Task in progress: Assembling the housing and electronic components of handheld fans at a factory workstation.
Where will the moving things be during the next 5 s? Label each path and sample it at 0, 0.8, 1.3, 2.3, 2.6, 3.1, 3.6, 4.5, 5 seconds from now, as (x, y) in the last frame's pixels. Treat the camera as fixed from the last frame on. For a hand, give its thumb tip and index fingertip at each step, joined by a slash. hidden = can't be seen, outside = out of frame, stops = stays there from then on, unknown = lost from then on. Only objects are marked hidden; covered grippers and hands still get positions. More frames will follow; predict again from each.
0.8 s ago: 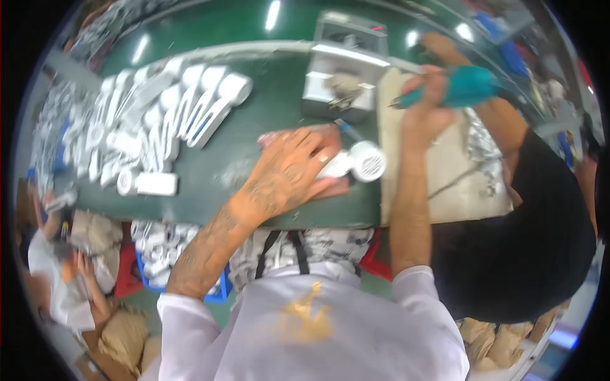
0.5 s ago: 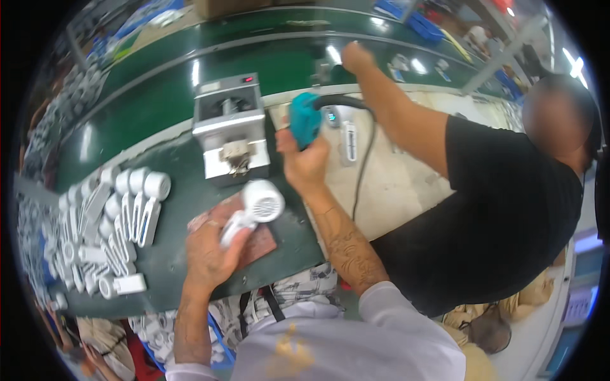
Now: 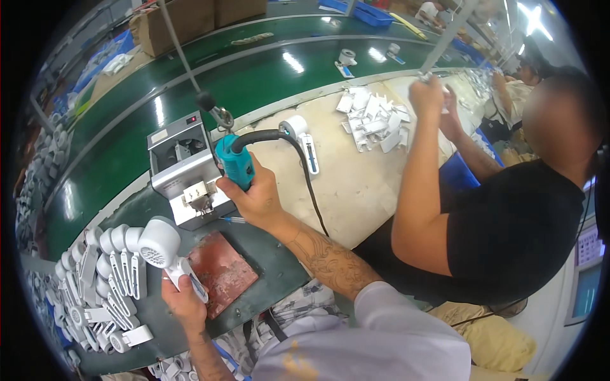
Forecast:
teal electric screwdriver: (235, 162) (257, 149) (246, 154) (324, 185) (338, 186) (340, 185) (263, 227) (184, 157) (202, 190)
white handheld fan: (172, 259) (130, 283) (103, 376) (99, 361) stops
white handheld fan: (303, 143) (303, 143) (303, 143) (293, 137) (293, 138) (282, 207) (237, 255) (229, 246) (228, 246)
left hand: (179, 274)/(177, 260) (127, 296)/(150, 285) (114, 376)/(103, 371) (308, 146)/(288, 142) (302, 154)/(288, 144) (279, 222)/(272, 208) (242, 268)/(230, 258) (234, 255)/(218, 235) (232, 253)/(216, 234)
right hand: (214, 183)/(227, 165) (238, 162)/(237, 149) (228, 175)/(227, 173) (296, 200)/(304, 181) (309, 200)/(316, 184) (314, 199)/(312, 178) (274, 238)/(236, 205) (165, 173)/(175, 166) (183, 202)/(190, 188)

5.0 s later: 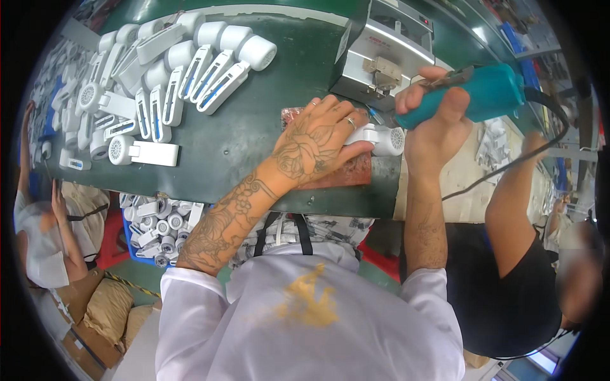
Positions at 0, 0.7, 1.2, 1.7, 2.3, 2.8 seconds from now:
teal electric screwdriver: (464, 96) (449, 93) (457, 57) (473, 107) (454, 122) (458, 125)
right hand: (467, 92)/(421, 71) (441, 88)/(407, 85) (448, 49)/(416, 40) (474, 97)/(431, 76) (453, 125)/(410, 106) (456, 128)/(424, 109)

